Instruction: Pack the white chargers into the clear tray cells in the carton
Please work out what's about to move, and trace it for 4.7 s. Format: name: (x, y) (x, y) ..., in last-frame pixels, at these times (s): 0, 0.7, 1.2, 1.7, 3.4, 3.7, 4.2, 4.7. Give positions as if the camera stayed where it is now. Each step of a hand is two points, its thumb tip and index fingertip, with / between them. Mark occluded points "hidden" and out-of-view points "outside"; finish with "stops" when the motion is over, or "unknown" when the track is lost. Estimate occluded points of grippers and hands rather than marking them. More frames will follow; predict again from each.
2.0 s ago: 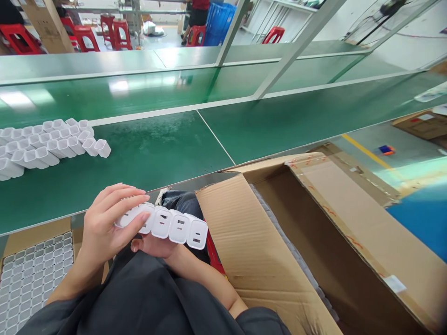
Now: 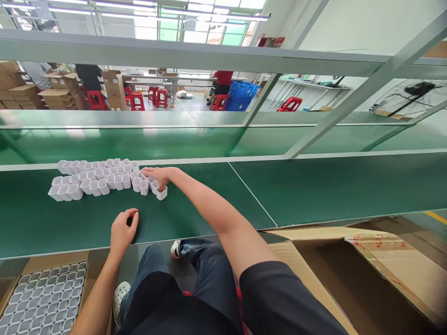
right hand: (163, 191)/(142, 172) (348, 298)/(311, 261) outside outside outside outside outside outside

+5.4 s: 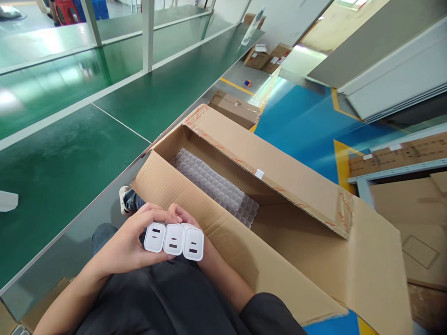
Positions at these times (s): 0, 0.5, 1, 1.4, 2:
row of three white chargers: (174, 240) (175, 239) (171, 238) (155, 241) (32, 225)
left hand: (172, 255)/(174, 225) (175, 256)/(176, 223) (172, 259)/(174, 222) (148, 265)/(149, 227) outside
right hand: (179, 226)/(175, 220) (182, 227)/(175, 219) (174, 229)/(171, 222) (153, 225)/(156, 222) (33, 231)/(42, 208)

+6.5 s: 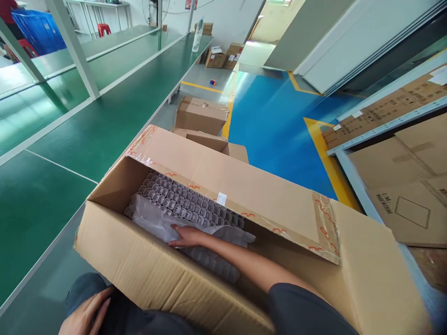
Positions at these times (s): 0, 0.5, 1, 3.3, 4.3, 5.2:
translucent white foam sheet: (192, 237) hidden hidden outside hidden hidden
left hand: (103, 306)/(115, 291) (136, 304)/(141, 285) outside outside outside outside
right hand: (170, 246)/(170, 233) (145, 211)/(140, 201) unknown

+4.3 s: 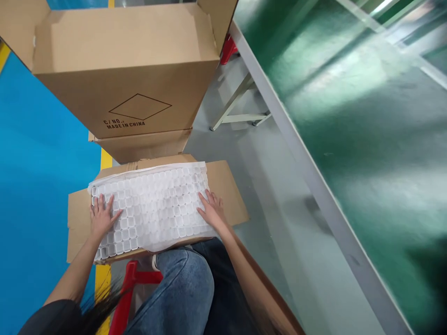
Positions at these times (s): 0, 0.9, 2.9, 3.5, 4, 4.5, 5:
translucent white foam sheet: (150, 207) (153, 215) (154, 221) stops
small cardboard carton of white chargers: (152, 210) (152, 210) (150, 214) (155, 220) (153, 223) (154, 222) (154, 208)
left hand: (119, 208)/(112, 196) (120, 245)/(119, 228) (104, 262)/(103, 244) (105, 262)/(114, 239) (112, 237)/(111, 239) (183, 234)/(192, 226) (157, 215)/(159, 216)
right hand: (200, 205)/(198, 193) (208, 228)/(207, 222) (208, 237)/(206, 229) (216, 235)/(217, 237) (238, 235)/(226, 233) (233, 250)/(226, 241) (215, 221)/(215, 212)

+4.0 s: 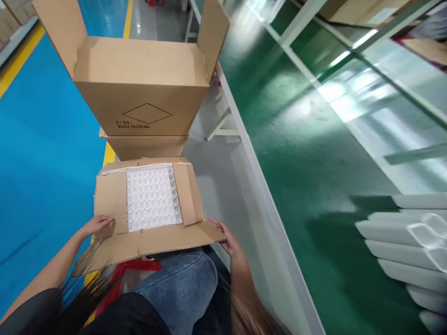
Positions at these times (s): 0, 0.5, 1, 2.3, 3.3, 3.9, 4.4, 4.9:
small cardboard carton of white chargers: (150, 207) (150, 207) (150, 196) (156, 200) (154, 199) (152, 180) (154, 165) (152, 164)
left hand: (114, 216)/(112, 220) (174, 219)/(182, 214) (154, 200)/(155, 203) (128, 205)/(125, 194) (129, 206)/(128, 196) (129, 180)/(129, 172) (134, 165)/(132, 156) (133, 163)/(130, 153)
right hand: (218, 222)/(209, 222) (213, 234)/(208, 229) (201, 211)/(202, 205) (200, 158)/(195, 165) (176, 190)/(180, 183) (174, 171)/(179, 166) (176, 156)/(180, 151) (181, 159)/(184, 153)

